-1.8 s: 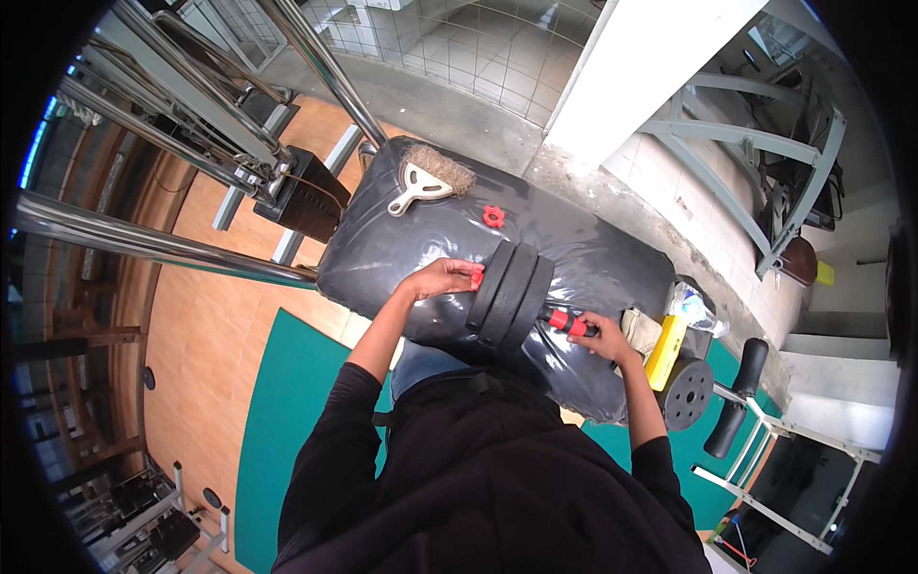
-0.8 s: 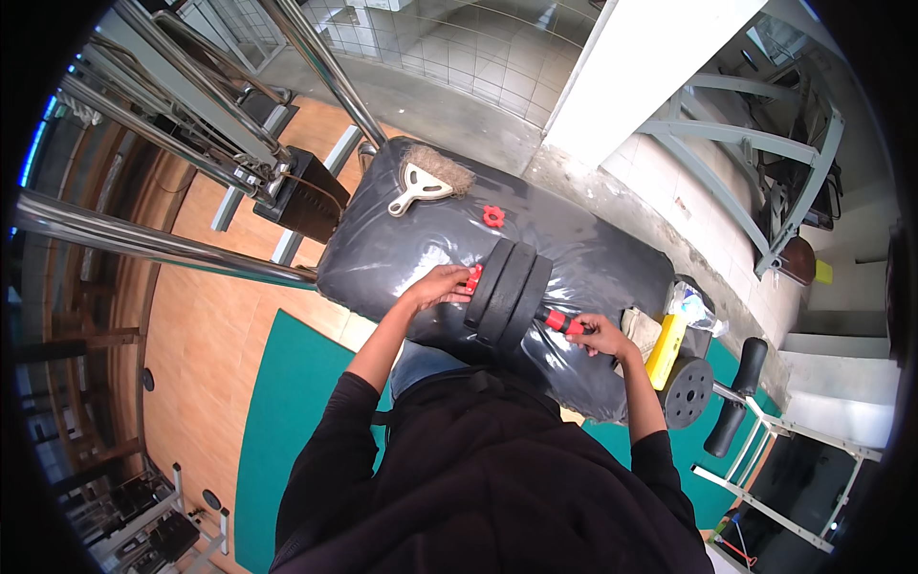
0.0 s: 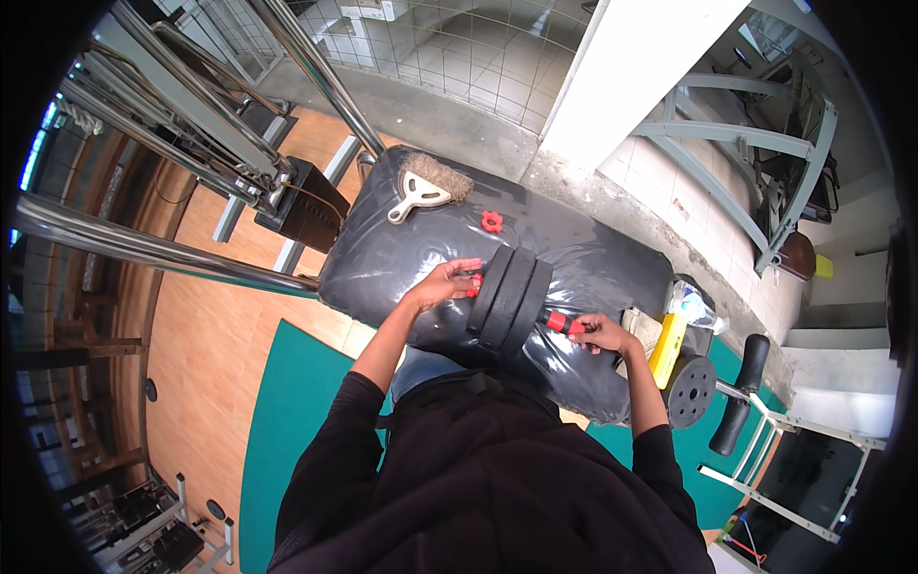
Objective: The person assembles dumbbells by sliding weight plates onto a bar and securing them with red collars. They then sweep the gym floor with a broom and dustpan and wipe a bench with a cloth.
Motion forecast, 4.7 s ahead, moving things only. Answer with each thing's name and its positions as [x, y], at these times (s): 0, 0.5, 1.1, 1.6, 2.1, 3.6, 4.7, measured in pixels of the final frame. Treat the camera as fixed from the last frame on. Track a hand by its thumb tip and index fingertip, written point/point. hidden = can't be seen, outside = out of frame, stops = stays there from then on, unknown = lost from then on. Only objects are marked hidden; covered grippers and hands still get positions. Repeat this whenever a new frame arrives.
left hand: [475, 279]/[481, 263] [471, 287]/[480, 275] [475, 291]/[485, 276] [472, 298]/[483, 280] [482, 277]/[482, 295] [479, 307]/[487, 279] [482, 288]/[484, 281]
right hand: [571, 339]/[573, 336] [572, 338]/[574, 338] [572, 338]/[577, 338] [572, 337]/[572, 342] [572, 338]/[583, 335] [493, 326]/[516, 281] [491, 319]/[515, 274]

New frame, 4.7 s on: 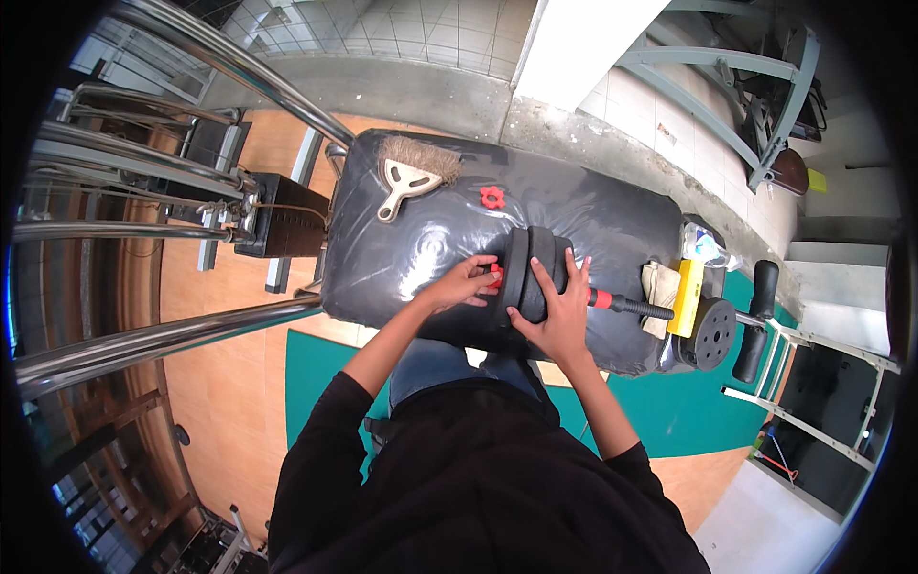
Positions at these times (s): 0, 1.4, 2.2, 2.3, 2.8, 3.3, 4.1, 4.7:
dumbbell bar with red grip and black plates: [595, 297] [599, 302] [566, 295] [555, 291] [550, 262] [553, 274] [557, 291] [552, 288]
black weight plate: [714, 333] [714, 333] [712, 330] [710, 329] [714, 330] [731, 327] [620, 219] [627, 246]
left hand: [496, 274]/[495, 262] [615, 308]/[621, 295] [593, 307]/[598, 284] [580, 301]/[581, 288] [579, 278]/[566, 263] [583, 290]/[573, 276] [590, 305]/[579, 293] [585, 306]/[574, 292]
right hand: [516, 311]/[534, 261] [637, 327]/[639, 326] [671, 347]/[706, 327] [670, 345]/[706, 327] [681, 354]/[709, 331] [723, 340]/[737, 330] [604, 263]/[616, 231] [642, 258]/[645, 242]

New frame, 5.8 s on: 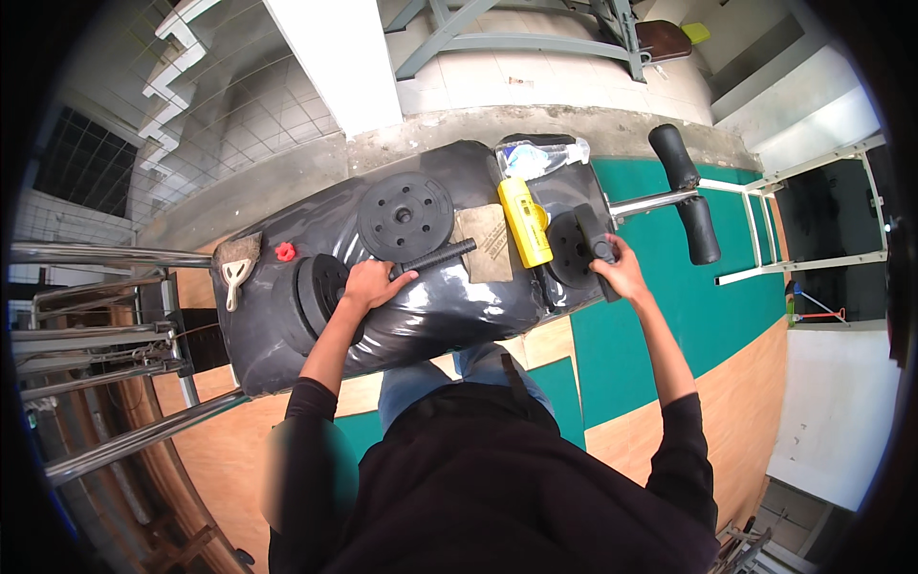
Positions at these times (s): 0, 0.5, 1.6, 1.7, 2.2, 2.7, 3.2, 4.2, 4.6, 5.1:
dumbbell bar with red grip and black plates: [361, 284] [365, 301] [376, 306] stops
black weight plate: [404, 215] [404, 215] [404, 215] [404, 215] [404, 215] [404, 215] [404, 218] [529, 302] [489, 308] [451, 289]
black weight plate: [595, 251] [516, 281] [464, 288] [467, 289] [435, 308] [419, 307] stops
left hand: [415, 276]/[386, 275] [421, 300]/[392, 299] [372, 314]/[357, 286] [355, 307]/[329, 279] [313, 310]/[286, 308] [308, 301]/[282, 303] [305, 300]/[280, 307] [305, 293]/[278, 294] stops
right hand: [590, 264]/[607, 235] [533, 307]/[534, 282] [451, 319]/[473, 282] [454, 318]/[475, 282] [415, 355]/[443, 313] [451, 263]/[448, 231] [442, 261]/[389, 220] [537, 296]/[548, 278] [511, 295]/[511, 287] [447, 314]/[470, 277]

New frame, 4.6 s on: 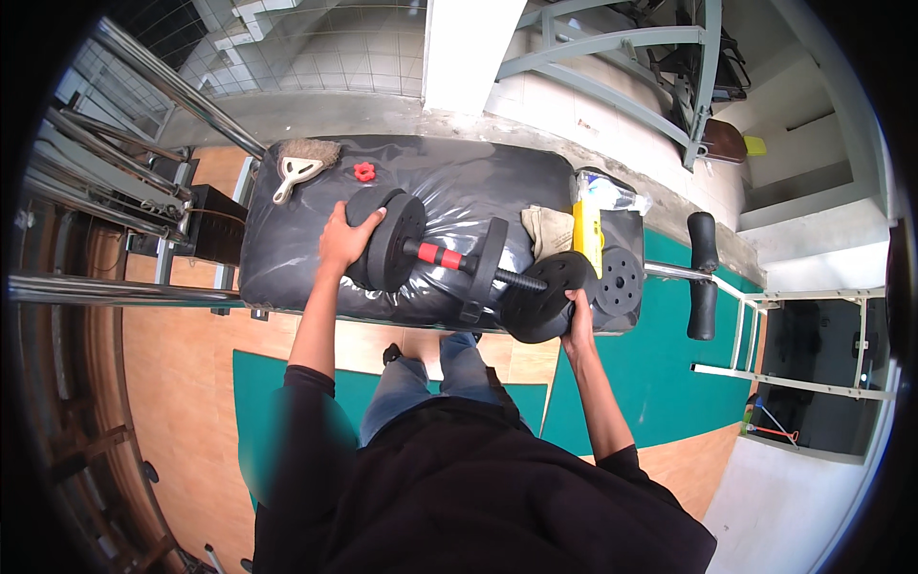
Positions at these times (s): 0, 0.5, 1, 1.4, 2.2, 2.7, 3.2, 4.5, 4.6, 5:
dumbbell bar with red grip and black plates: [438, 255] [443, 257] [445, 256] [435, 254] [434, 222] [435, 220] [444, 216] [433, 220] stops
black weight plate: [546, 296] [523, 266] [517, 275] [512, 266] [497, 204] [502, 202] [505, 198] [494, 192] [491, 188] [493, 185]
black weight plate: [485, 270] [485, 270] [493, 270] [486, 263] [473, 210] [482, 209] [481, 206] [475, 209] [473, 203] [474, 191]
black weight plate: [618, 281] [618, 281] [618, 281] [618, 281] [618, 281] [618, 281] [608, 284] [631, 211] [592, 190] [533, 186]
left hand: [382, 212]/[344, 205] [388, 213]/[348, 206] [394, 213]/[353, 206] [370, 226]/[337, 226] [456, 230]/[443, 198] [522, 197]/[487, 149] [499, 194]/[478, 146] [502, 202]/[448, 165] [506, 200]/[450, 165] [515, 196]/[456, 168]
right hand: [567, 292]/[561, 288] [505, 288]/[533, 265] [527, 299]/[531, 282] [525, 279]/[528, 273] [509, 194]/[509, 195] [516, 195]/[514, 176] [619, 295]/[636, 295] [653, 214]/[659, 214] [614, 191]/[622, 191] [540, 188]/[555, 192]

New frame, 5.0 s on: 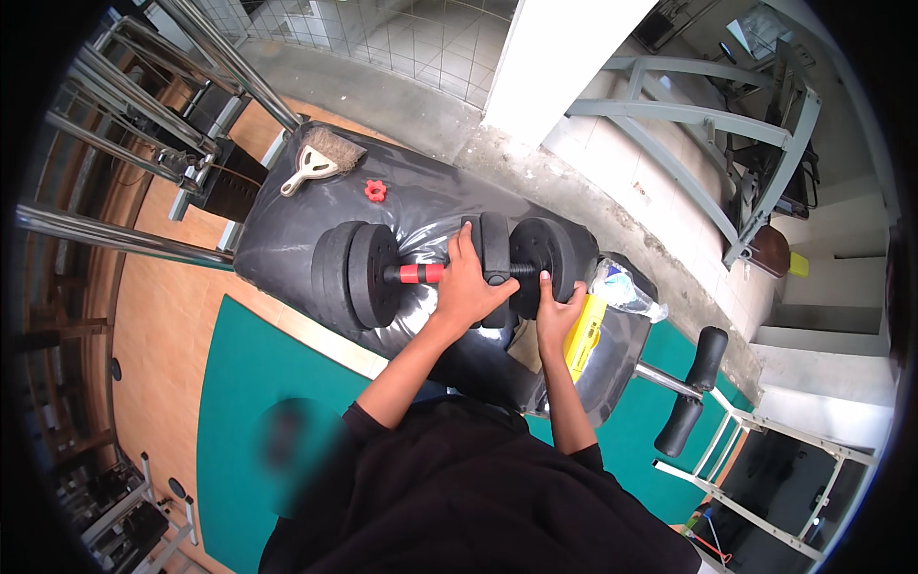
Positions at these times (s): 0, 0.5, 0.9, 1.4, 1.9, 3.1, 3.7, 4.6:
red star-shaped collar: [376, 189] [376, 189] [376, 189] [376, 189] [376, 189] [563, 258] [529, 259] [529, 259]
black weight plate: [495, 258] [495, 254] [503, 252] [494, 272] [491, 284] [498, 250] [489, 259] [490, 261]
black weight plate: [472, 258] [471, 257] [479, 254] [469, 269] [471, 281] [473, 260] [467, 265] [468, 267]
black weight plate: [542, 267] [515, 264] [524, 254] [515, 272] [514, 284] [519, 265] stops
left hand: [513, 278]/[463, 225] [527, 276]/[465, 224] [534, 284]/[484, 228] [409, 259]/[385, 223] [385, 265]/[357, 228] [527, 274]/[486, 219] stops
right hand: [548, 274]/[563, 281] [543, 298]/[523, 281] [510, 201]/[508, 195] [486, 235]/[486, 212] [444, 215]/[442, 188] [548, 257]/[556, 240] [529, 269]/[533, 250] [540, 254]/[528, 242]

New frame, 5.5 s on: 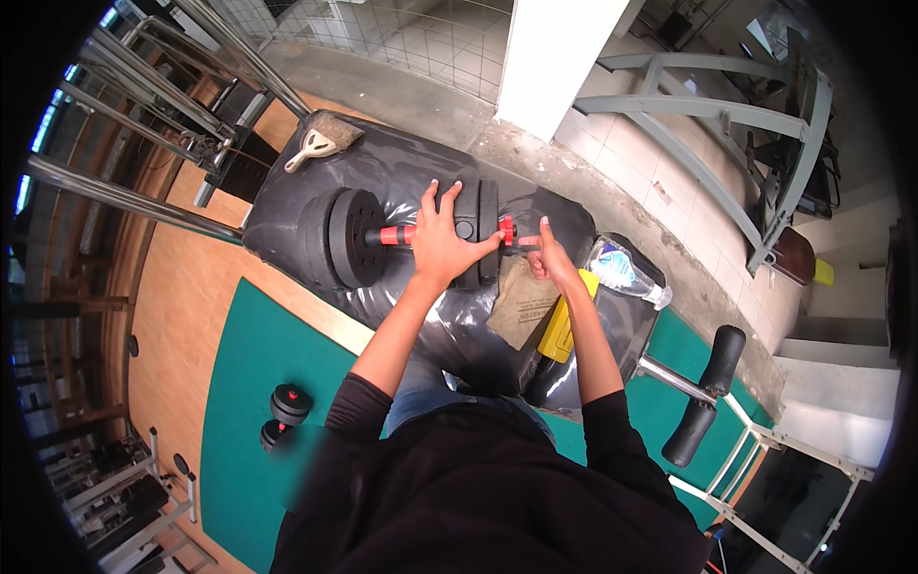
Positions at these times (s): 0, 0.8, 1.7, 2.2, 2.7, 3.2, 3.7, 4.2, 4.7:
left hand: [496, 236]/[458, 186] [498, 236]/[460, 186] [499, 237]/[460, 187] [498, 238]/[458, 186] [499, 239]/[459, 187] [497, 238]/[457, 187] [497, 239]/[457, 188] [494, 241]/[457, 189] [484, 222]/[458, 185]
right hand: [537, 214]/[525, 225] [506, 218]/[504, 222] [510, 223]/[507, 220] [508, 223]/[500, 231] [508, 233]/[505, 229] [503, 233]/[504, 229] [502, 249]/[506, 217] [499, 237]/[502, 222] [512, 219]/[519, 200]

